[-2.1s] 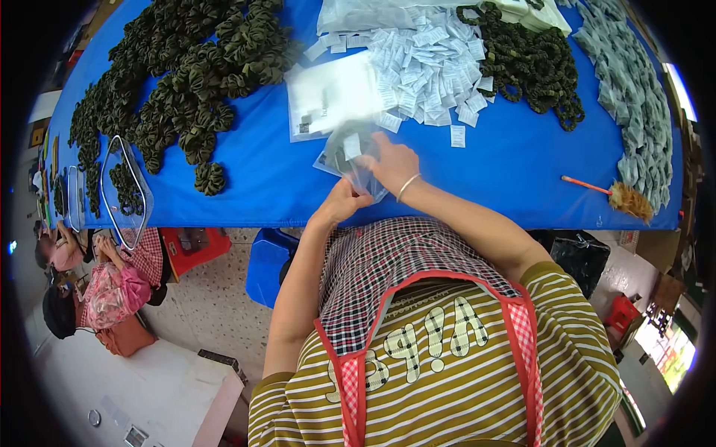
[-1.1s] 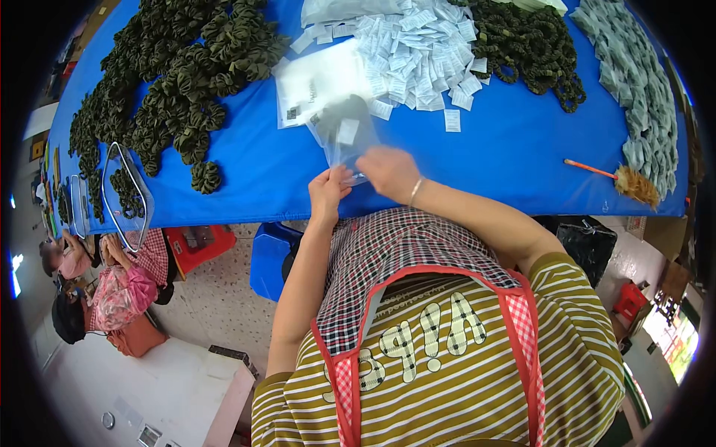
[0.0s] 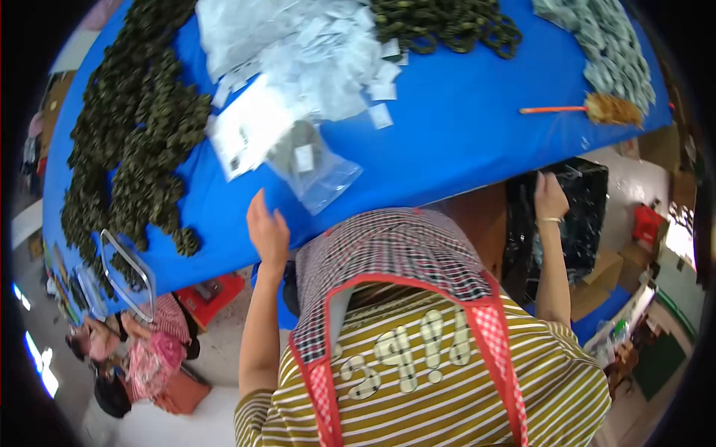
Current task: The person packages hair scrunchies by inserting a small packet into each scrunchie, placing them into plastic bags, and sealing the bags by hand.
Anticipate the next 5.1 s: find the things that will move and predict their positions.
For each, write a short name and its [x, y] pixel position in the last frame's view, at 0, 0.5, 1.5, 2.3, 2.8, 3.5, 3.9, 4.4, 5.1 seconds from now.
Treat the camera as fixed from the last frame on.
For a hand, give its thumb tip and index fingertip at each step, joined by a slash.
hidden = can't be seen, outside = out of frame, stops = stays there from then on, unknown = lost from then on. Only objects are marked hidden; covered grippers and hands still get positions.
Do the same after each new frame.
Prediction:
clear plastic bag with scrunchie: [312, 168] [298, 161] [343, 94] hidden hidden hidden hidden hidden hidden
left hand: [277, 210]/[266, 190] [292, 191]/[296, 193] [248, 187]/[246, 186] unknown
right hand: [541, 181]/[543, 184] [322, 166]/[326, 166] [352, 96]/[353, 94] unknown

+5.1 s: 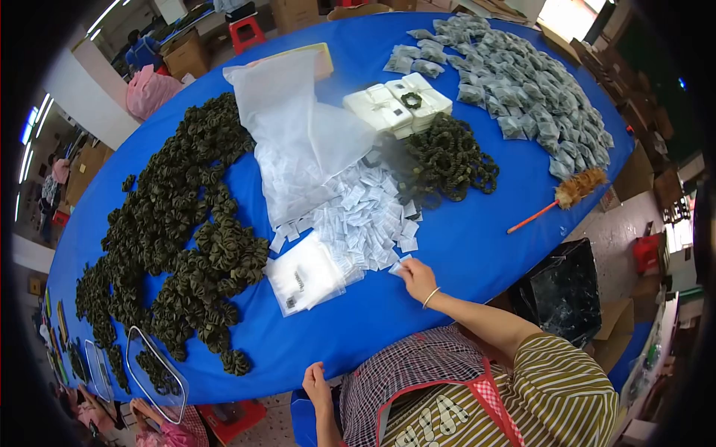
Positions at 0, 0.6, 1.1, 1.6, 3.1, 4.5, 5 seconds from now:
clear self-seal plastic bag: hidden hidden hidden hidden [292, 280] [290, 311] [289, 318]
large olive green scrunchie: hidden hidden hidden hidden [339, 329] [377, 322] [329, 320]
thin olive green scrunchie: hidden hidden [358, 319] [347, 331] [334, 326] hidden hidden
small white packet: [399, 266] [378, 292] [357, 317] [344, 325] [335, 321] [372, 319] [330, 320]
left hand: [316, 365]/[324, 363] [335, 355]/[337, 353] [345, 329]/[341, 318] [257, 310]/[250, 311] [305, 311]/[297, 301] [313, 319]/[308, 314] [307, 321]/[307, 322]
right hand: [402, 270]/[403, 267] [430, 214]/[431, 211] [359, 315]/[363, 311] [345, 326]/[342, 321] [330, 318]/[327, 307] [370, 319]/[361, 305] [329, 321]/[317, 297]

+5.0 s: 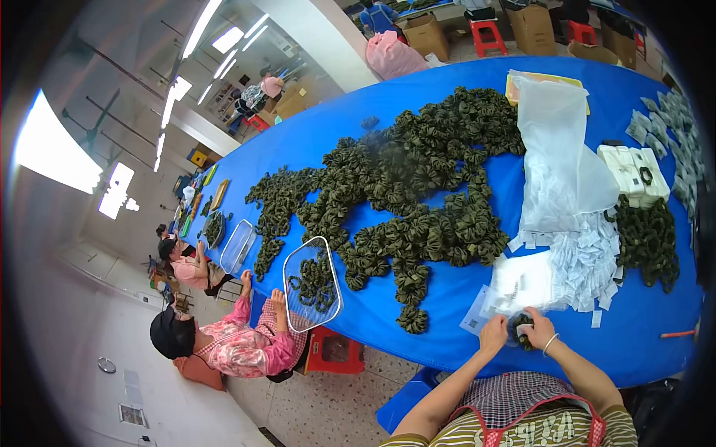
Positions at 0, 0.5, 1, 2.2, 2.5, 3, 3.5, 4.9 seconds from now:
clear self-seal plastic bag: [492, 310] [511, 298] [511, 301] [511, 302] [504, 305] [519, 304] [524, 312] [542, 313]
large olive green scrunchie: [521, 330] [526, 331] [518, 318] [509, 298] [500, 299] [519, 297] [523, 300] [535, 304]
small white packet: [524, 330] hidden hidden [515, 294] [506, 296] [517, 299] [526, 302] [545, 307]
left hand: [505, 321]/[503, 321] [509, 316]/[505, 306] [519, 331]/[514, 325] [517, 339]/[514, 339] [510, 343]/[510, 335] [506, 319]/[500, 310] [507, 320]/[503, 323] [530, 332]/[538, 338]
right hand: [523, 330]/[527, 306] [529, 313]/[528, 308] [529, 305]/[534, 289] [520, 317]/[517, 305] [520, 306]/[518, 297] [530, 314]/[527, 303] [540, 324]/[544, 308] [540, 347]/[537, 346]

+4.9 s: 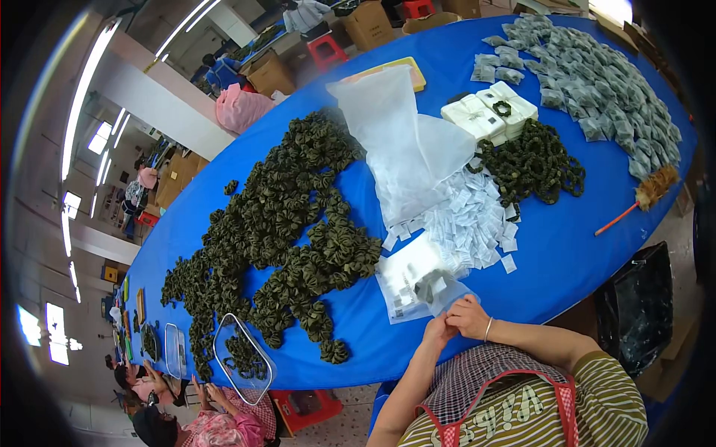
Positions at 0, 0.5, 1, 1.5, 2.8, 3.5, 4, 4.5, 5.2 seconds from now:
large olive green scrunchie: [431, 287] [436, 281] [435, 282] [438, 293] [449, 301] hidden hidden hidden hidden
large olive green scrunchie: [333, 351] [333, 351] [333, 351] [333, 351] [333, 351] [333, 351] [333, 351] [333, 351] [352, 337]
small white packet: hidden hidden hidden hidden hidden hidden [480, 190] [477, 225] [467, 288]
left hand: [445, 311]/[455, 311] [444, 309]/[448, 312] [415, 318]/[410, 306] [438, 317]/[436, 316] [433, 303]/[431, 314] [425, 320]/[418, 316] [422, 320]/[419, 316] [422, 319]/[416, 315] [358, 339]/[347, 338]
right hand: [454, 323]/[451, 323] [634, 262]/[634, 260] [545, 288]/[540, 280] [467, 311]/[469, 308] [452, 303]/[459, 293] [483, 198]/[480, 186] [486, 195]/[484, 194] [474, 171]/[475, 169] [467, 286]/[465, 281]

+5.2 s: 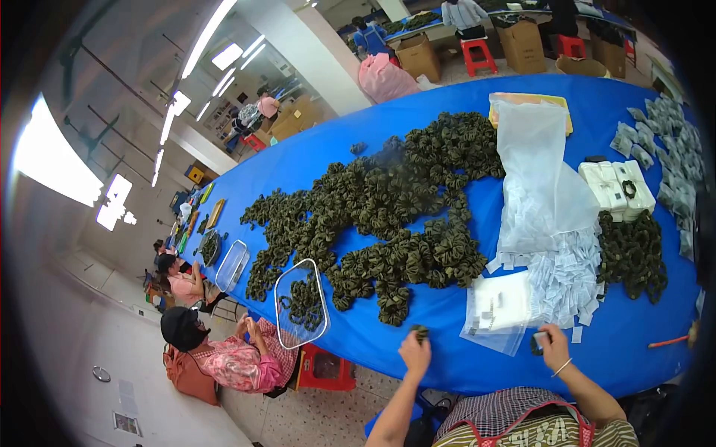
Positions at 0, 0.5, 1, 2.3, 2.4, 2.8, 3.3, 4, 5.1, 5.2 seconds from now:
clear self-seal plastic bag: [493, 334] [493, 334] [494, 332] [490, 334] [491, 334] [497, 333] [508, 328] [505, 328] [514, 332] [514, 332]
large olive green scrunchie: [420, 334] [505, 366] [541, 362] [510, 357] [511, 359] [513, 360] [518, 336] [508, 323] [516, 322] [515, 322]
thin olive green scrunchie: [537, 345] [516, 359] hidden hidden hidden hidden hidden hidden hidden hidden
small white packet: [540, 339] [542, 350] [544, 361] hidden hidden hidden hidden hidden hidden hidden
left hand: [426, 338]/[417, 333] [503, 357]/[509, 353] [505, 359]/[509, 343] [500, 343]/[498, 344] [504, 345]/[503, 343] [511, 349]/[512, 349] [512, 349]/[506, 340] [520, 363]/[514, 347] [504, 351]/[505, 356] [505, 352]/[509, 355]
right hand: [541, 337]/[542, 332] [510, 362]/[512, 348] [542, 358]/[546, 349] [512, 357]/[509, 349] [513, 359]/[510, 350] [515, 352]/[518, 340] [523, 328]/[530, 321] [517, 341]/[525, 319] [524, 353]/[526, 347] [514, 359]/[514, 356]

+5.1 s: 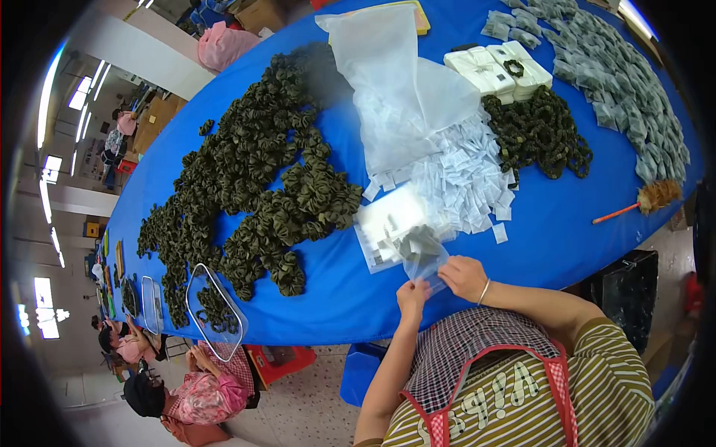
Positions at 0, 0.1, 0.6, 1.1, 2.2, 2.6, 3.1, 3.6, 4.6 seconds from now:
clear self-seal plastic bag: [424, 255] [424, 254] [429, 258] [438, 262] [443, 270] [444, 270] [445, 273] [472, 234] hidden
large olive green scrunchie: [420, 245] [420, 245] [424, 247] [431, 246] [443, 271] [444, 272] [444, 274] [472, 234] hidden
left hand: [421, 279]/[426, 283] [423, 279]/[429, 280] [419, 276]/[425, 275] [428, 287]/[418, 277] [424, 284]/[425, 286] [427, 282]/[429, 289] [426, 281]/[425, 289] [421, 283]/[415, 283] [415, 267]/[405, 252]
right hand: [442, 277]/[441, 271] [435, 286]/[433, 283] [444, 295]/[445, 291] [617, 315]/[622, 313] [461, 260]/[463, 264] [462, 261]/[464, 264] [460, 261]/[465, 259] [486, 232]/[484, 223] [520, 178]/[520, 178]

